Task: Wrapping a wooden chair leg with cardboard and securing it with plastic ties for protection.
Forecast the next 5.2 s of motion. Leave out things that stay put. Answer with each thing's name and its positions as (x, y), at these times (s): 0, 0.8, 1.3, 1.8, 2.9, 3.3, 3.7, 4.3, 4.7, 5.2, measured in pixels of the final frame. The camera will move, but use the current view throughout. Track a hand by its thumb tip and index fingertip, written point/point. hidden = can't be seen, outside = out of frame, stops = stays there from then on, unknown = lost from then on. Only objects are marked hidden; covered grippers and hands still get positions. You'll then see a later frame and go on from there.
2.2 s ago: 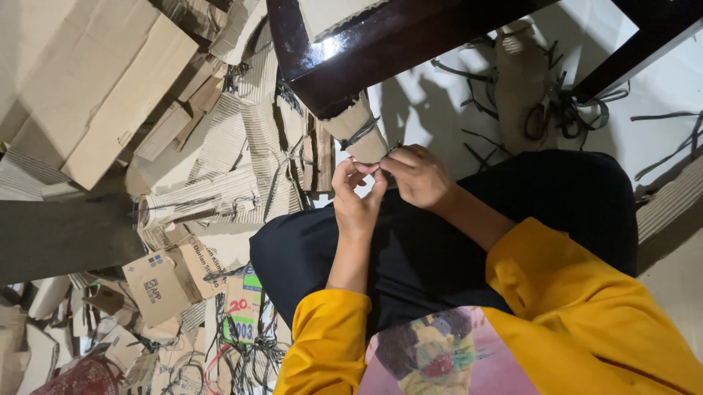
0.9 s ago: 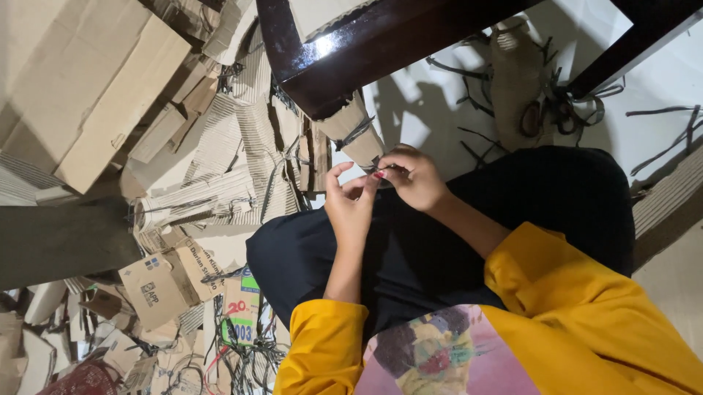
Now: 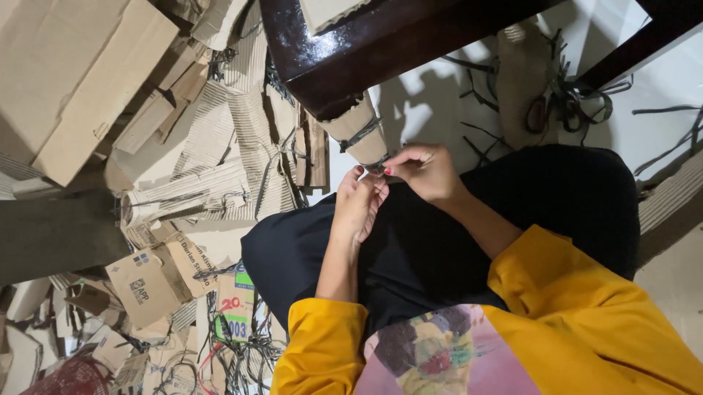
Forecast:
black plastic tie: (475, 148) (475, 148) (490, 118) (461, 132) (453, 172) (451, 126) (398, 123) (392, 160) (383, 171) (387, 187)
left hand: (379, 173)/(368, 166) (420, 231)/(404, 202) (430, 243)/(438, 240) (435, 202)/(428, 183) (362, 196)/(364, 198) (343, 195)/(339, 191) (340, 173)/(331, 150) (361, 192)/(359, 186) (372, 192)/(370, 189) (384, 188)/(385, 189)
right hand: (386, 170)/(386, 163) (447, 181)/(442, 180) (484, 128)/(486, 122) (439, 138)/(438, 141) (487, 168)/(482, 163) (504, 122)/(497, 115) (421, 119)/(421, 129) (419, 150)/(419, 154) (404, 178)/(408, 176) (401, 199)/(401, 200)

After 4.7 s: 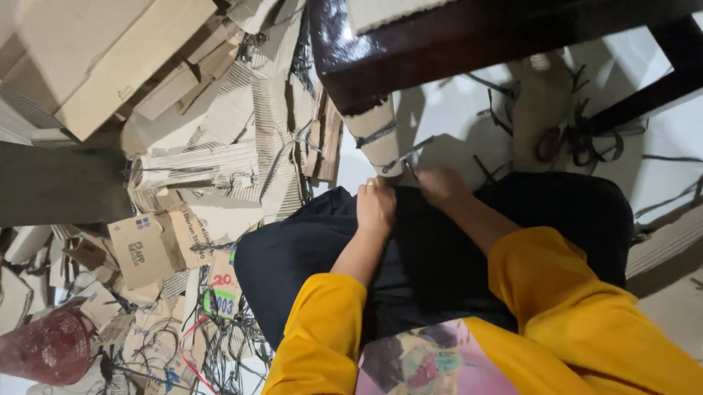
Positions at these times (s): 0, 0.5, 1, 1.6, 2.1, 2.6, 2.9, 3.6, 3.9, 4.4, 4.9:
black plastic tie: (404, 172) (405, 186) (399, 177) (389, 179) (386, 175) (391, 181) (397, 185) (393, 179) (393, 181) (397, 176) (400, 176)
left hand: (387, 192)/(385, 189) (400, 190)/(400, 191) (385, 183)/(395, 183) (388, 184)/(384, 188) (390, 176)/(378, 173) (378, 182)/(373, 177) (400, 192)/(400, 185) (389, 187)/(392, 183) (390, 186)/(393, 182) (383, 189)/(388, 190) (388, 196)/(387, 195)
right hand: (419, 183)/(423, 183) (414, 203)/(414, 205) (401, 191)/(402, 193) (396, 179)/(394, 176) (395, 180)/(390, 179) (405, 183)/(404, 185) (402, 183)/(400, 184) (404, 178)/(399, 174) (401, 184)/(401, 179) (409, 176)/(409, 172) (415, 160)/(411, 159)

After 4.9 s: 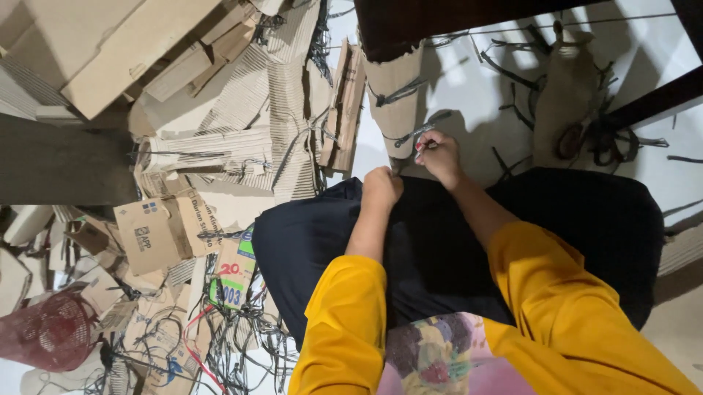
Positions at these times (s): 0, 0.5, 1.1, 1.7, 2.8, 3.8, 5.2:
left hand: (394, 181)/(393, 180) (409, 169)/(411, 170) (408, 182)/(410, 186) (402, 162)/(408, 162) (400, 162)/(407, 163) (401, 155)/(399, 157) (408, 165)/(400, 158)
right hand: (422, 146)/(418, 145) (423, 139)/(427, 140) (419, 137)/(421, 136) (419, 147)/(420, 145) (411, 160)/(408, 162) stops

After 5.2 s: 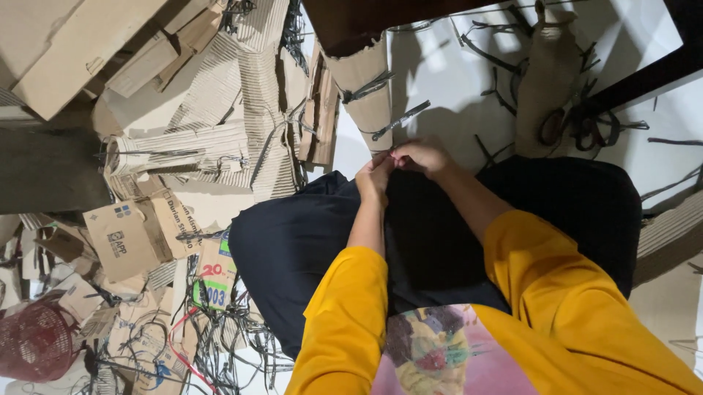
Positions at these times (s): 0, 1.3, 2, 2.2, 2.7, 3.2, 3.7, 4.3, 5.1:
black plastic tie: (386, 155) (383, 157) (384, 155) (385, 155) (386, 154) (384, 153) (419, 151) stops
worn brown cardboard piece: (546, 88) (546, 88) (546, 88) (546, 88) (546, 88) (546, 88) (546, 88) (546, 88) (503, 138)
left hand: (394, 158)/(386, 150) (388, 158)/(388, 161) (389, 159)/(387, 158) (386, 155)/(387, 158) (377, 155)/(387, 161) (378, 154)/(381, 159) (435, 213)/(444, 201) (428, 205)/(413, 191) (463, 241)/(441, 204)
right hand: (395, 154)/(395, 155) (389, 157)/(391, 158) (392, 153)/(396, 153) (392, 155)/(398, 155) (399, 141)/(402, 147) (411, 153)/(415, 130) (546, 147)/(545, 141) (572, 126)/(592, 123) (504, 135)/(524, 97)

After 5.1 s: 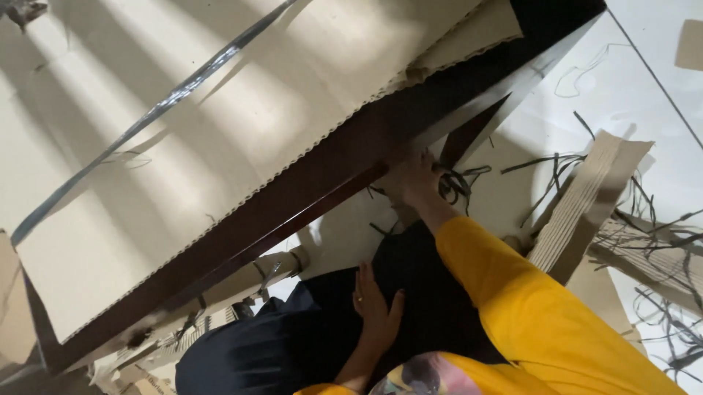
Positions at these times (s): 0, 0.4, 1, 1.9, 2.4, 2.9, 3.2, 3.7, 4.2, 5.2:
dark wooden chair: (308, 187) (308, 187) (308, 187) (308, 187) (319, 161) (242, 167) (193, 203) (38, 237) stops
red-handled scissors: hidden hidden (501, 197) (506, 148) stops
worn brown cardboard piece: (402, 187) (407, 170) (437, 159) (467, 166) (445, 184) (445, 184) (445, 184) (445, 184) (413, 195) (406, 160)
left hand: (400, 295)/(369, 266) (396, 286)/(378, 257) (389, 297)/(365, 262) (369, 282)/(343, 258) (312, 276)/(258, 269) (311, 262)/(273, 237) (380, 271)/(375, 246) (377, 269)/(386, 249) (378, 271)/(386, 252) (372, 269)/(376, 250)
right hand: (401, 185)/(404, 147) (385, 161)/(409, 146) (474, 185)/(481, 169) (486, 178)/(484, 165) (489, 130)/(507, 92) (437, 166)/(443, 139) (411, 189)/(412, 172) (304, 241)/(309, 214) (376, 197)/(371, 184) (390, 150)/(403, 149)

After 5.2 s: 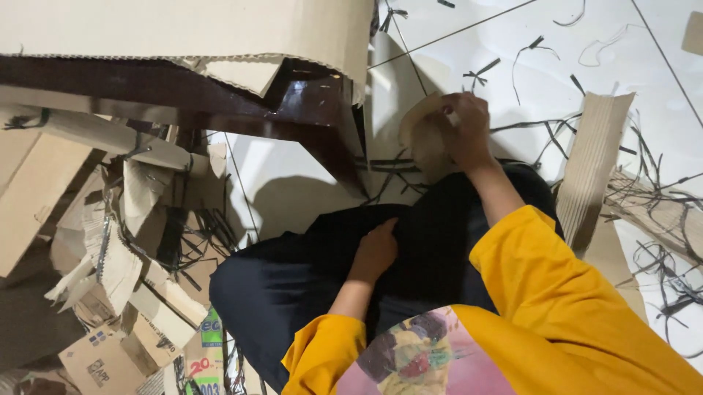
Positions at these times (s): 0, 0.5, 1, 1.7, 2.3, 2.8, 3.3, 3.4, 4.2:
worn brown cardboard piece: (431, 137) (454, 150) (448, 128) stops
long corrugated cardboard strip: (590, 170) (590, 170) (590, 170) (580, 184) (466, 106) (325, 198) (348, 172) (347, 167) (359, 148)
left hand: (391, 235)/(395, 219) (392, 236)/(402, 218) (378, 244)/(387, 229) (381, 238)/(380, 226) (383, 243)/(384, 229) (357, 228)/(335, 193) (343, 188)/(339, 185) (343, 187)/(338, 178) (361, 205)/(311, 173)
right hand: (429, 109)/(442, 108) (461, 137)/(452, 125) (579, 223)/(582, 212) (591, 244)/(620, 217) (519, 127)/(502, 128) (369, 155)/(372, 200) (373, 178)/(360, 177) (377, 177)/(372, 172) (401, 178)/(404, 172)

